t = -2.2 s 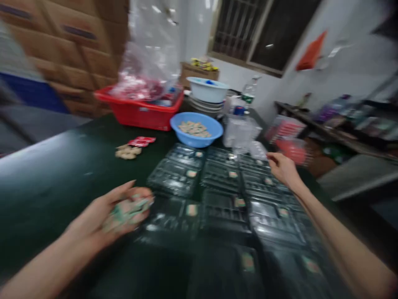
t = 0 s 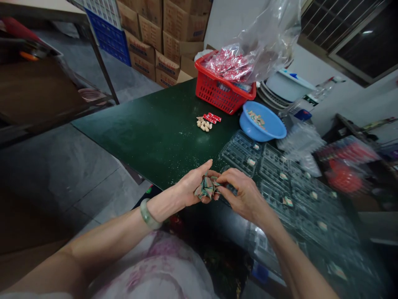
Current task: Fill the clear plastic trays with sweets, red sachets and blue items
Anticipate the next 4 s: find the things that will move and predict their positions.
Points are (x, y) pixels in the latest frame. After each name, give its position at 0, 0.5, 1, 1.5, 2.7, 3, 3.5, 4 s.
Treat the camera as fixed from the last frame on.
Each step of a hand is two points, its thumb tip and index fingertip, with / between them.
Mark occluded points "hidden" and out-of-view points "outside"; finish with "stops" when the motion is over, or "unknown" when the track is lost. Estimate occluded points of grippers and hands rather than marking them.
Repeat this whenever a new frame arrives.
handful of green and orange wrapped sweets: (207, 188) (209, 189) (207, 192) (208, 196) (210, 196) (213, 196) (213, 205) (212, 204)
small green and orange wrapped sweet: hidden (217, 175) (224, 174) (221, 178) (224, 185) (230, 182) hidden hidden
left hand: (212, 160)/(222, 177) (214, 163)/(220, 182) (220, 176)/(225, 186) (220, 180)/(222, 189) (220, 182)/(222, 190) (220, 172)/(230, 194) (225, 174)/(228, 200) (221, 170)/(227, 200)
right hand: (221, 186)/(217, 187) (223, 181)/(217, 179) (229, 174)/(227, 174) (228, 181)/(224, 180) (225, 190)/(223, 187) (235, 183)/(232, 184) (222, 202)/(218, 204) (221, 202)/(218, 200)

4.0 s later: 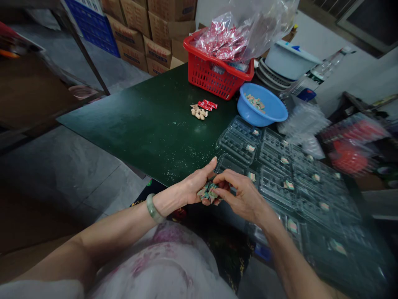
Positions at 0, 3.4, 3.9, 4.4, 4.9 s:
handful of green and orange wrapped sweets: (208, 192) hidden hidden hidden (213, 169)
right hand: (217, 189)/(214, 188) (345, 187)/(346, 190) (344, 188)/(345, 188) (355, 184)/(354, 179) (248, 177)/(242, 167)

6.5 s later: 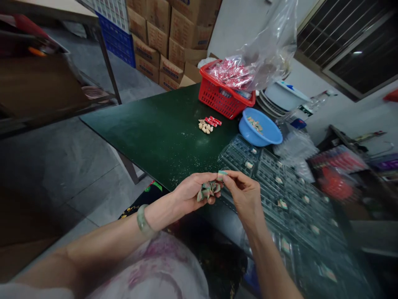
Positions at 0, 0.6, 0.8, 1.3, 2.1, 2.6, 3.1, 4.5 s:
handful of green and orange wrapped sweets: (209, 190) (209, 193) (210, 195) (210, 193) (207, 178) (209, 179) (213, 180) (214, 186)
small green and orange wrapped sweet: (221, 175) (226, 183) (224, 182) (225, 182) (213, 203) (206, 197) (207, 201) (222, 189)
left hand: (219, 177)/(222, 180) (223, 181)/(221, 182) (224, 185)/(223, 184) (224, 181)/(223, 183) (208, 162)/(216, 167) (207, 161)/(218, 168) (211, 164)/(222, 171) (213, 169)/(223, 175)
right hand: (224, 177)/(221, 174) (228, 185)/(228, 188) (225, 185)/(225, 188) (226, 184)/(225, 185) (218, 203)/(214, 203) (211, 199)/(206, 197) (212, 202)/(206, 200) (225, 193)/(223, 190)

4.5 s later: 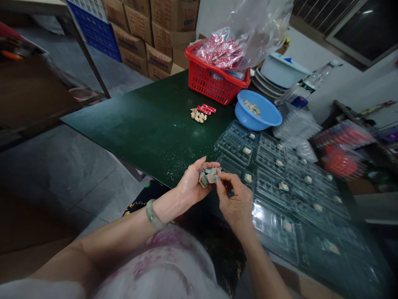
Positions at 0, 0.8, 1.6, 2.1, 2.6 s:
handful of green and orange wrapped sweets: (208, 176) (212, 179) (211, 180) (213, 180) (217, 186)
small green and orange wrapped sweet: (216, 178) (215, 182) (215, 187) (224, 183) (233, 179)
left hand: (206, 159)/(217, 164) (209, 160)/(221, 167) (210, 161)/(222, 169) (212, 162)/(222, 170) (223, 167)/(228, 177)
right hand: (219, 182)/(217, 179) (219, 187)/(216, 184) (218, 190)/(215, 179) (217, 193)/(213, 188) (233, 185)/(237, 182)

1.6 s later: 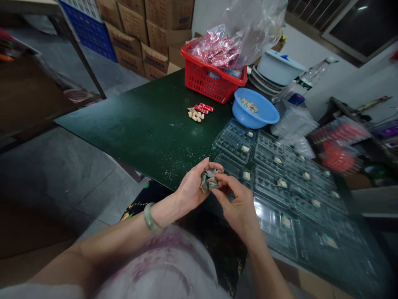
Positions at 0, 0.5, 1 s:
handful of green and orange wrapped sweets: (210, 179) (211, 180) (215, 185)
small green and orange wrapped sweet: (213, 186) (222, 182) (231, 177)
left hand: (208, 160)/(220, 168) (210, 161)/(220, 169) (221, 166)/(226, 176)
right hand: (217, 189)/(213, 178) (216, 192)/(211, 187) (231, 183)/(235, 180)

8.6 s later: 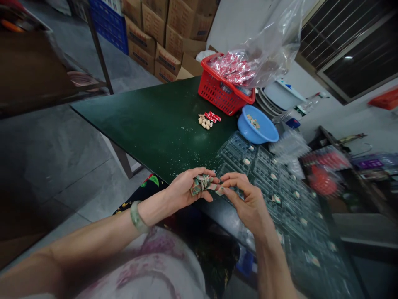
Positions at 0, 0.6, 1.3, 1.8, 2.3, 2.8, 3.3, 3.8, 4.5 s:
handful of green and orange wrapped sweets: (200, 184) (211, 191) (219, 201) (220, 205) (217, 207) (221, 204) (227, 200) (225, 203) (227, 204)
left hand: (207, 171)/(215, 174) (220, 179)/(228, 186) (233, 183)/(237, 209) (232, 181)/(240, 214) (232, 186)/(240, 214) (238, 194)/(240, 203) (240, 193)/(239, 201) (241, 196)/(239, 202) (241, 195)/(239, 207)
right hand: (225, 188)/(221, 190) (228, 201)/(220, 199) (237, 206)/(229, 205) (234, 212)/(227, 205) (234, 216)/(227, 216) (240, 204)/(238, 199) (242, 205)/(244, 201) (241, 203)/(242, 201) (239, 207)/(236, 198)

